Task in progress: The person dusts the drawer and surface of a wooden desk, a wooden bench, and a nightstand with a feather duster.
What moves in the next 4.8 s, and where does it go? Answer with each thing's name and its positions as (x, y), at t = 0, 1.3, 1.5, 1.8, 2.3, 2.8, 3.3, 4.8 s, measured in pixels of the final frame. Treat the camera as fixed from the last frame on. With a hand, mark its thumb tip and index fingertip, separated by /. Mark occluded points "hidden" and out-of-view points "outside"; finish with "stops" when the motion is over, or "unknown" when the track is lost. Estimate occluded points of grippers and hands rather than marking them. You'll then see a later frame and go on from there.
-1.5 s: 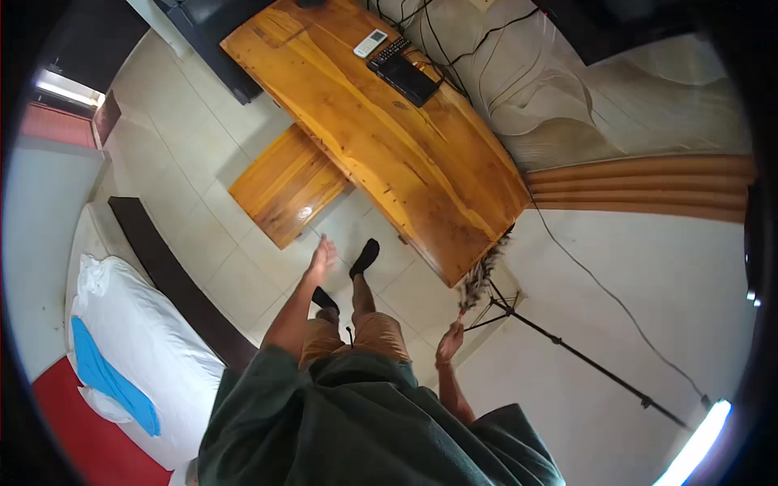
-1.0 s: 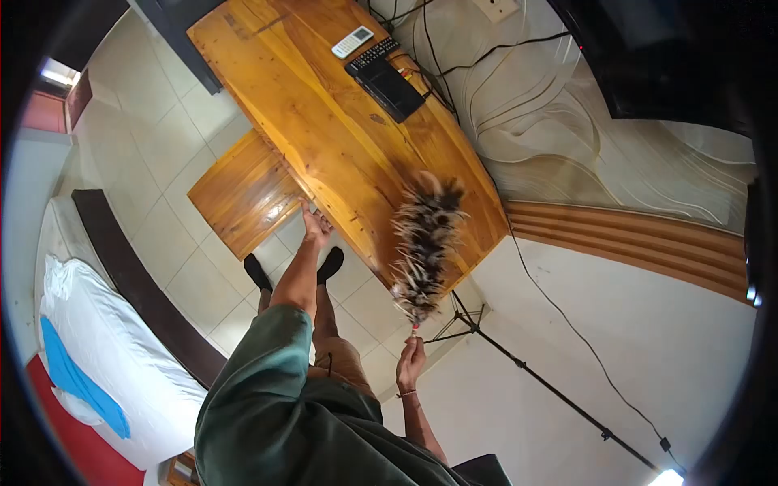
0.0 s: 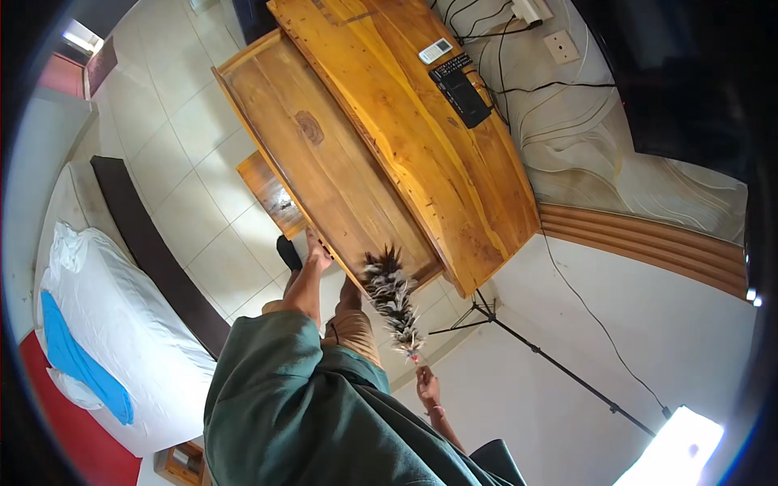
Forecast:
feather duster: (394, 306) (374, 249) (407, 275) (393, 269) (356, 232) (352, 215) (264, 106) (240, 57)
left hand: (307, 226)/(330, 229) (211, 265)/(221, 263) (211, 279)/(220, 277) (215, 293)/(224, 288) (182, 316)/(188, 314) (115, 282)/(122, 278) (112, 253)/(118, 252) (111, 120)/(117, 130)
right hand: (420, 370)/(422, 372) (374, 325)/(378, 314) (393, 338)/(397, 330) (373, 327)/(378, 317) (326, 270)/(333, 264) (321, 204)/(312, 204) (231, 129)/(221, 131) (200, 94)/(199, 101)

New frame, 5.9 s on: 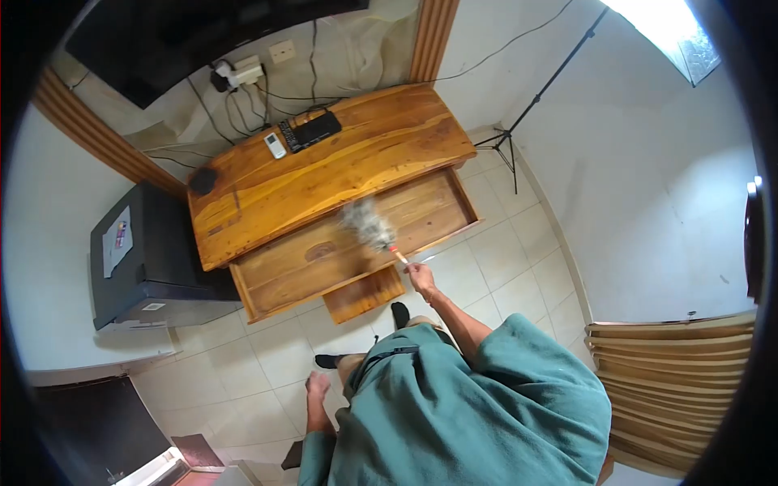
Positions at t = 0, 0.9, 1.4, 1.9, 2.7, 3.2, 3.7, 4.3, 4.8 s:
feather duster: (373, 230) (486, 203) (474, 215) (449, 232) (289, 306) (265, 301) (288, 273) (292, 271) (352, 245)
left hand: (312, 368)/(316, 369) (344, 349)/(344, 351) (333, 340)/(335, 341) (332, 361)/(335, 363) (320, 389)/(323, 388) (302, 425)/(306, 423) (270, 410)/(274, 407) (278, 401)/(283, 397) (321, 380)/(323, 380)
right hand: (412, 264)/(408, 268) (521, 218)/(516, 217) (508, 228)/(506, 229) (509, 232)/(509, 232) (347, 293)/(352, 291) (314, 294)/(314, 291) (299, 312)/(302, 314) (335, 303)/(340, 306) (403, 279)/(404, 276)

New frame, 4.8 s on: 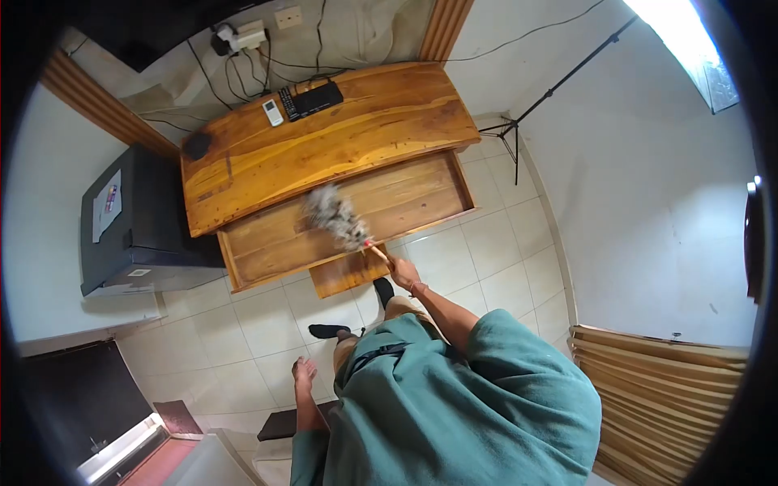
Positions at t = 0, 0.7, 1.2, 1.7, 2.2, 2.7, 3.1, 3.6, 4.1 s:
feather duster: (342, 221) (450, 194) (417, 209) (386, 231) (449, 202) (443, 206) (449, 199) (457, 187) (371, 216)
left hand: (300, 356)/(302, 355) (313, 334)/(312, 334) (314, 327)/(314, 327) (309, 334)/(307, 334) (312, 323)/(310, 322) (317, 329)/(316, 329) (321, 325)/(320, 326) (322, 329)/(321, 328) (303, 336)/(304, 337)
right hand: (390, 261)/(392, 257) (452, 248)/(452, 253) (450, 264)/(450, 270) (441, 266)/(443, 270) (452, 263)/(450, 270) (463, 265)/(462, 271) (470, 257)/(470, 263) (463, 240)/(466, 234) (411, 262)/(409, 256)

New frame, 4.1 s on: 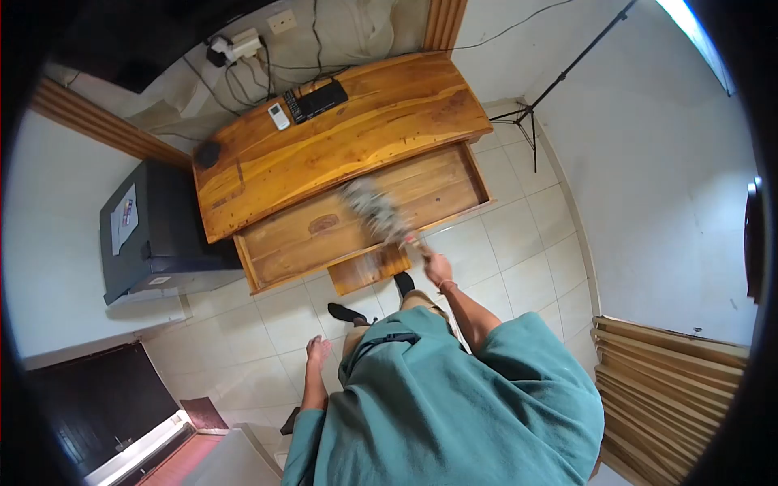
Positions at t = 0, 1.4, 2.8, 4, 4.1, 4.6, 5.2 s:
feather duster: (382, 215) (343, 221) (248, 258) (244, 279) (252, 277) (432, 214) (287, 267)
left hand: (319, 336)/(321, 336) (266, 349)/(270, 348) (265, 365)/(269, 363) (266, 337)/(271, 333) (268, 333)/(272, 331) (330, 341)/(332, 340) (328, 344)/(331, 343)
right hand: (424, 261)/(422, 254) (369, 263)/(371, 257) (288, 273)/(294, 272) (280, 284)/(281, 280) (296, 273)/(296, 270) (491, 207)/(493, 208) (339, 274)/(338, 272)

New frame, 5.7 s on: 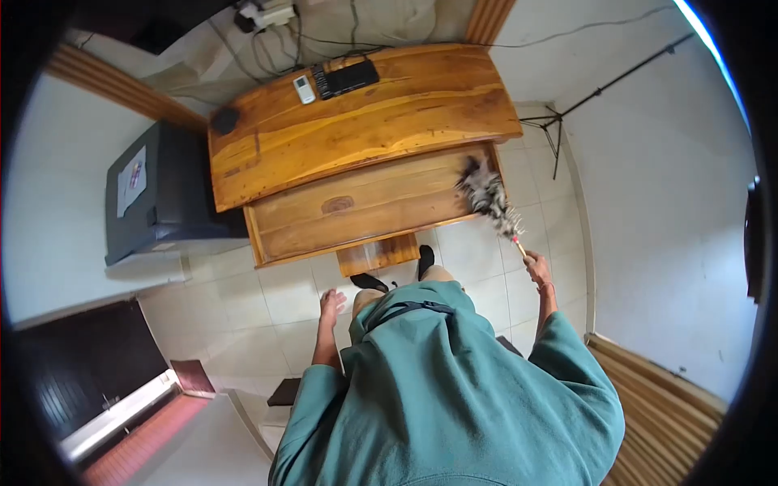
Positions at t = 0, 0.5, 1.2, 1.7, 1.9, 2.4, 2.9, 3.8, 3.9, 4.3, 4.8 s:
feather duster: (492, 203) (337, 238) (487, 213) (482, 185) (401, 226) (366, 193) (252, 218) (312, 275) (352, 263) (398, 269) (212, 272)
left hand: (334, 290)/(336, 289) (320, 290)/(319, 290) (338, 291)/(337, 292) (333, 278)/(335, 278) (336, 277)/(337, 277) (322, 317)/(323, 317) (324, 351)/(327, 350) (299, 316)/(301, 315) (302, 323)/(305, 321) (298, 361)/(301, 360) (259, 350)/(263, 349)
right hand: (522, 257)/(521, 252) (389, 260)/(387, 251) (542, 242)/(543, 242) (487, 236)/(484, 240) (464, 239)/(463, 242) (405, 224)/(410, 228) (279, 233)/(282, 231) (364, 305)/(360, 296) (410, 306)/(406, 296) (433, 317)/(434, 312) (240, 279)/(242, 273)

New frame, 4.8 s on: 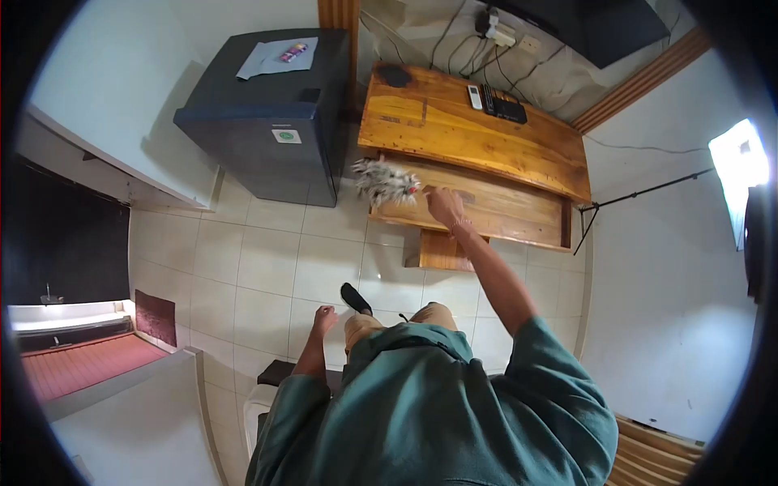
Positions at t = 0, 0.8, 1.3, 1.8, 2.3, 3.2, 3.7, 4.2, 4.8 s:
feather duster: (389, 183) (372, 201) (367, 222) (382, 225) (517, 240) (536, 256) (535, 238) (597, 254) (611, 258)
left hand: (333, 305)/(333, 306) (306, 311)/(308, 311) (310, 292)/(312, 292) (316, 305)/(317, 307) (365, 282)/(363, 281) (473, 269)/(467, 268) (457, 266)/(454, 267) (453, 273)/(449, 275) (534, 269)/(526, 270)
right hand: (432, 202)/(431, 199) (404, 181)/(406, 182) (405, 227)/(407, 226) (418, 252)/(418, 253) (541, 276)/(540, 279) (533, 272)/(530, 271) (545, 248)/(544, 249) (588, 265)/(587, 264) (605, 284)/(605, 279)

